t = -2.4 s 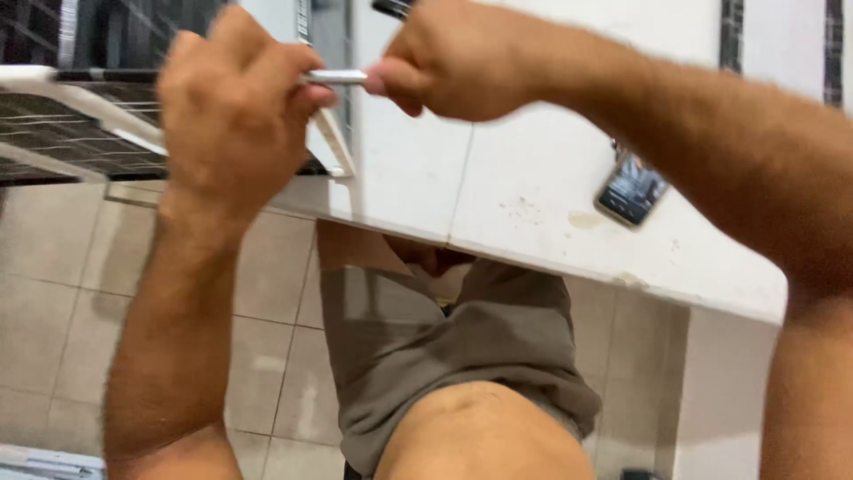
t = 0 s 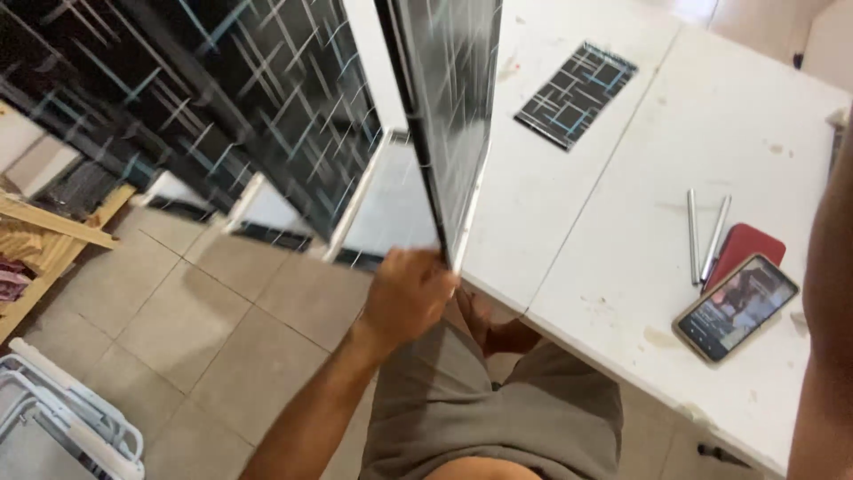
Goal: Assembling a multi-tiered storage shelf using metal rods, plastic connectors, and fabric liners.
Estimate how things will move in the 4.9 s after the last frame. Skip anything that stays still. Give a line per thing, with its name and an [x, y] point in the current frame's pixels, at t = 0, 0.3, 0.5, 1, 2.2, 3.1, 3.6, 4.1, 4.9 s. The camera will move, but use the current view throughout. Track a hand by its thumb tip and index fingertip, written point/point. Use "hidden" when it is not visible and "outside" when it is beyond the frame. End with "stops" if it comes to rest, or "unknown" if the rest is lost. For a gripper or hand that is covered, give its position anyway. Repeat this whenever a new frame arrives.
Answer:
black patterned shelf frame: [280, 120] [306, 143] [325, 160] [299, 107] [370, 82] [319, 102] [315, 119] [312, 118] [489, 122]
black patterned fabric liner: hidden hidden [688, 134] [557, 144] [505, 168] [608, 191] [585, 158] [570, 127] [570, 127]
short metal rod: hidden hidden hidden [592, 76] [525, 123] [517, 114] [511, 112] [523, 115] [670, 235]
short metal rod: hidden hidden hidden [522, 217] [515, 175] [464, 158] [453, 161] [466, 168] [631, 254]
fabric shelf tier with white connectors: [446, 120] [490, 132] [528, 143] [468, 16] [481, 84] hidden hidden hidden [607, 150]
left hand: [453, 272]/[440, 279] [279, 192]/[308, 158] [169, 329]/[199, 262] [270, 194]/[272, 197] [468, 111]/[453, 105] [436, 103]/[446, 102] [454, 111]/[465, 104] [464, 113]/[455, 106] [601, 219]/[570, 208]

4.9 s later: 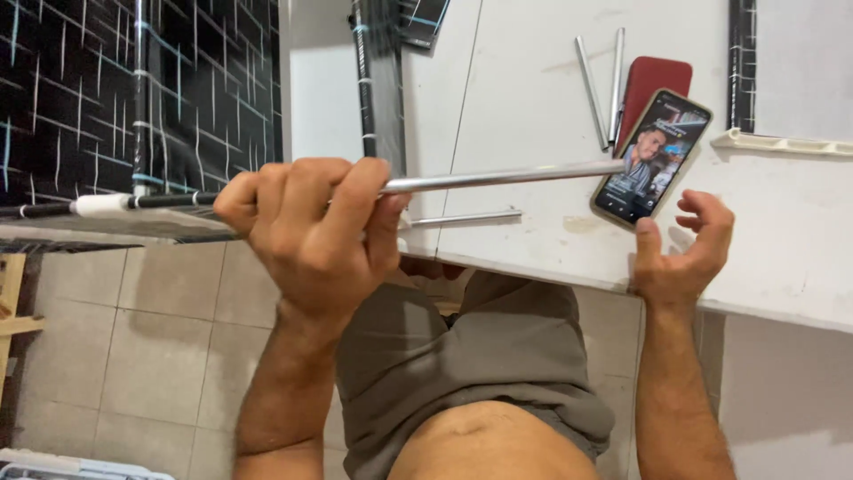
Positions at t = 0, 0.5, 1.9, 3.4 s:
black patterned shelf frame: [160, 127] [209, 83] [227, 69] [190, 95]
short metal rod: [504, 176] [516, 167] [457, 150] [494, 94]
short metal rod: [467, 217] [516, 212] [443, 189] [428, 195]
fabric shelf tier with white connectors: [380, 87] [379, 66] [343, 55] [339, 83]
left hand: [399, 198]/[381, 177] [416, 190]/[383, 162] [344, 168]/[324, 145] [323, 159]/[316, 147]
right hand: [647, 221]/[689, 193] [672, 183]/[709, 142] [505, 205]/[501, 154] [482, 76]/[525, 83]

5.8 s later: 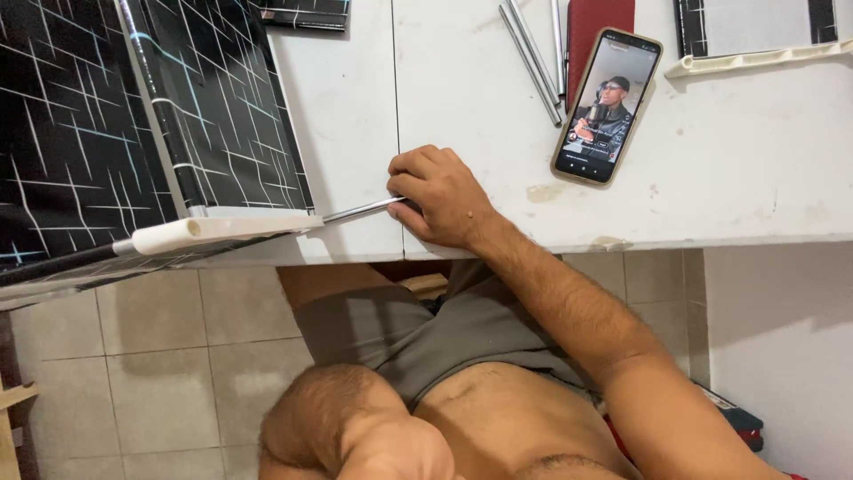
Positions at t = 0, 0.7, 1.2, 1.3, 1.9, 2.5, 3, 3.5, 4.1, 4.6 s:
black patterned shelf frame: [100, 140] [100, 140] [100, 140] [100, 140] [100, 140] outside outside outside outside [52, 196]
short metal rod: [380, 205] [380, 206] [380, 204] [379, 207] [381, 209] [371, 237] [365, 249] [365, 239] [369, 240] [381, 240]
fabric shelf tier with white connectors: [220, 107] [220, 107] [220, 107] [220, 107] [220, 107] [199, 147] [217, 143] [237, 116] [264, 106] [262, 99]
right hand: [388, 207]/[392, 191] [387, 205]/[391, 191] [387, 204]/[392, 190] [386, 207]/[392, 192] [389, 206]/[393, 198] [387, 240]/[390, 232] [362, 251]/[397, 249] [372, 242]/[386, 231] [368, 241]/[396, 240] [381, 245]/[389, 226]

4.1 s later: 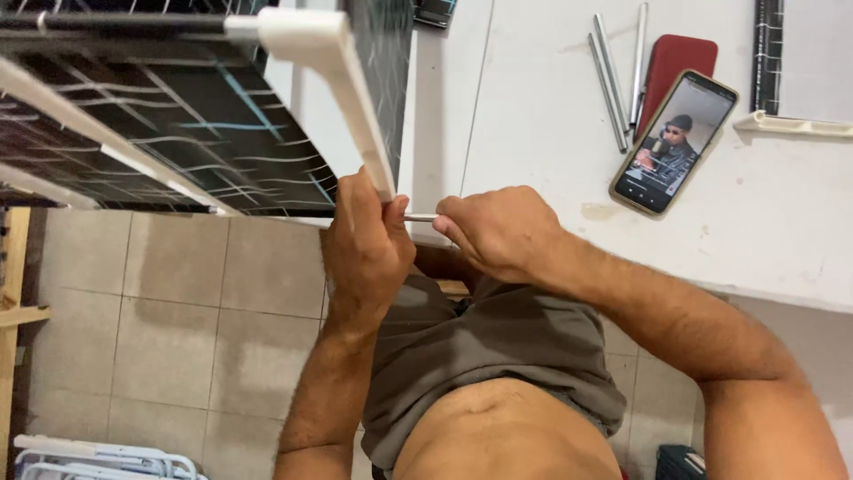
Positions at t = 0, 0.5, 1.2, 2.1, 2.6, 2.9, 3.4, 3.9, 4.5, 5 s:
black patterned shelf frame: [173, 107] [221, 102] [242, 97] [236, 90] [240, 89] [232, 84] [236, 88] [247, 78] [235, 84] [242, 84]
short metal rod: [435, 217] [449, 219] [454, 220] [457, 217] [460, 215] [459, 214] [463, 217] [474, 211] [490, 206] [578, 80]
fabric shelf tier with white connectors: [382, 73] [383, 68] [393, 62] [380, 56] [383, 56] [374, 51] [382, 57] [388, 49] [370, 46] [388, 47]
left hand: [401, 199]/[373, 165] [407, 203]/[384, 173] [418, 201]/[396, 188] [407, 200]/[385, 181] [410, 200]/[388, 178] [408, 196]/[383, 179] [412, 204]/[388, 185] [417, 189]/[387, 156] [405, 187]/[372, 148] [418, 195]/[392, 203]
right hand: [435, 217]/[457, 224] [447, 223]/[456, 209] [449, 225]/[460, 211] [466, 216]/[468, 216] [459, 219]/[470, 216] [471, 210]/[465, 197] [462, 216]/[473, 210] [477, 205]/[491, 217] [484, 210]/[499, 202] [555, 103]/[585, 88]

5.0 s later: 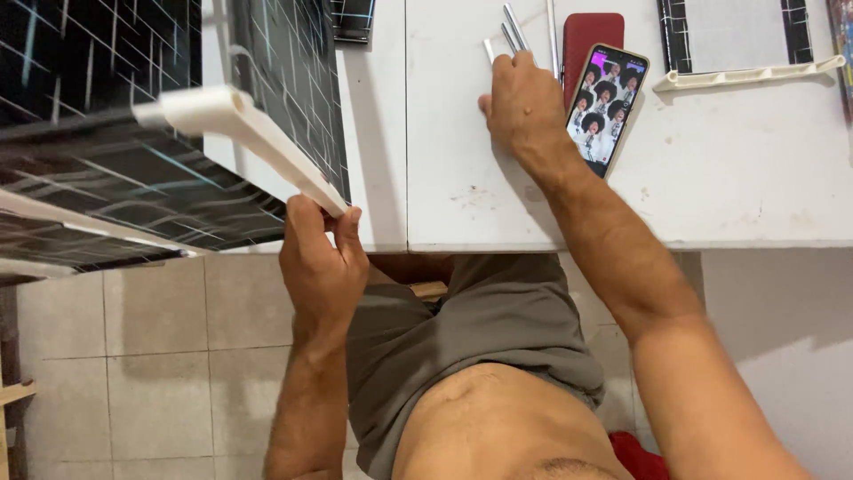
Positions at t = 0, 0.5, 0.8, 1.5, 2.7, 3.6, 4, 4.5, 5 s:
black patterned shelf frame: [133, 133] [154, 137] [159, 137] [159, 128] outside outside hidden [62, 140] [60, 146]
short metal rod: [496, 73] [523, 93] stops
fabric shelf tier with white connectors: [287, 73] [318, 63] [326, 59] [334, 62] outside outside hidden [407, 89] [431, 126]
left hand: [350, 209]/[327, 220] [362, 244]/[345, 228] [234, 267]/[183, 231] [249, 216]/[237, 245] unknown
right hand: [481, 98]/[506, 79] [322, 230]/[326, 193] [290, 277]/[298, 202] [266, 238]/[301, 218] [301, 312]/[329, 303] [354, 361]/[425, 333] [348, 373]/[299, 338] unknown

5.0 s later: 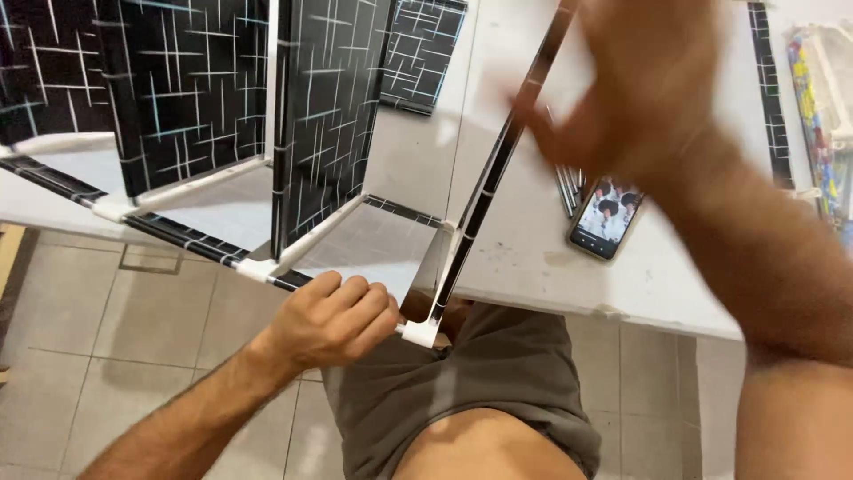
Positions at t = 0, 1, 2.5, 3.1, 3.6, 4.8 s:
black patterned shelf frame: [227, 147] [264, 141] [296, 120] [250, 149] [265, 155] [191, 109]
fabric shelf tier with white connectors: [493, 180] [503, 144] [503, 129] [492, 138] [521, 155] [695, 57]
left hand: [396, 302]/[378, 310] [393, 287]/[380, 306] [293, 189]/[277, 144] [356, 279]/[328, 288] [376, 331]/[349, 351] [33, 150]/[37, 136]
right hand: [505, 135]/[530, 24] [415, 317]/[441, 317] [454, 355]/[440, 330] [427, 327]/[437, 319] [419, 351]/[435, 368] [761, 137]/[723, 132]

